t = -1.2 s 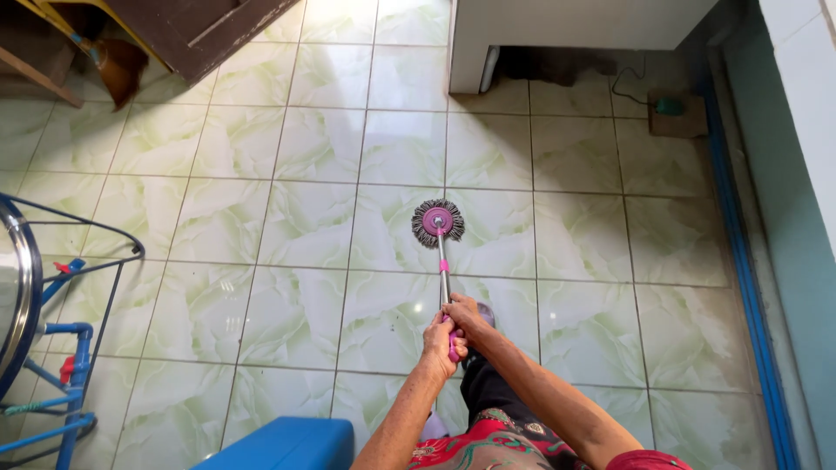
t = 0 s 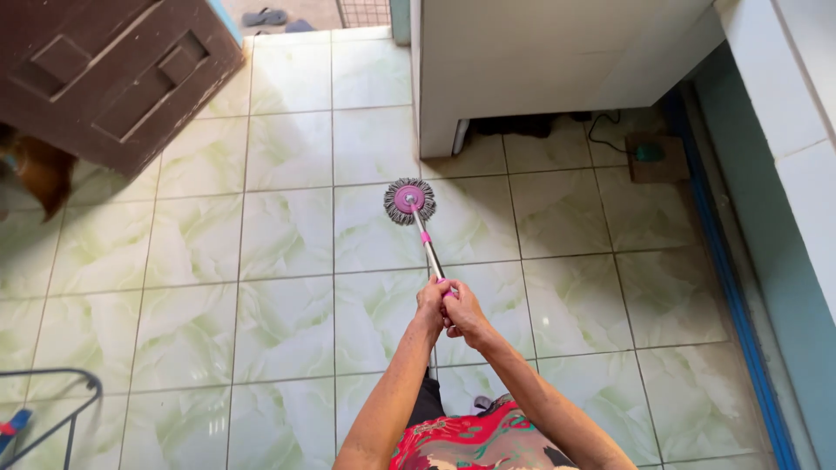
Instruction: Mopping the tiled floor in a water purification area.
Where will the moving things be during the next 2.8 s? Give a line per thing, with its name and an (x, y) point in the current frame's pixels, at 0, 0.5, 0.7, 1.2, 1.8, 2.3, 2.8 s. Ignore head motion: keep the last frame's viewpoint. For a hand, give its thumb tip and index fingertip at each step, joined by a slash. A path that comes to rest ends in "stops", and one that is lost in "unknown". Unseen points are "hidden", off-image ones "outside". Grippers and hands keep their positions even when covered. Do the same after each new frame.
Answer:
pink spin mop with metal handle: (423, 231) (416, 197) (419, 218) (402, 288) (348, 193) (358, 262) (366, 317)
left hand: (445, 277)/(442, 272) (444, 254)/(446, 261) (444, 281)/(457, 288) (449, 336)/(468, 344) (380, 231)/(387, 245) (413, 312)/(428, 327) (428, 352)/(446, 368)
right hand: (443, 294)/(444, 279) (437, 253)/(435, 250) (444, 292)/(444, 275) (462, 358)/(456, 339) (384, 242)/(380, 234) (420, 321)/(412, 303) (440, 366)/(429, 351)

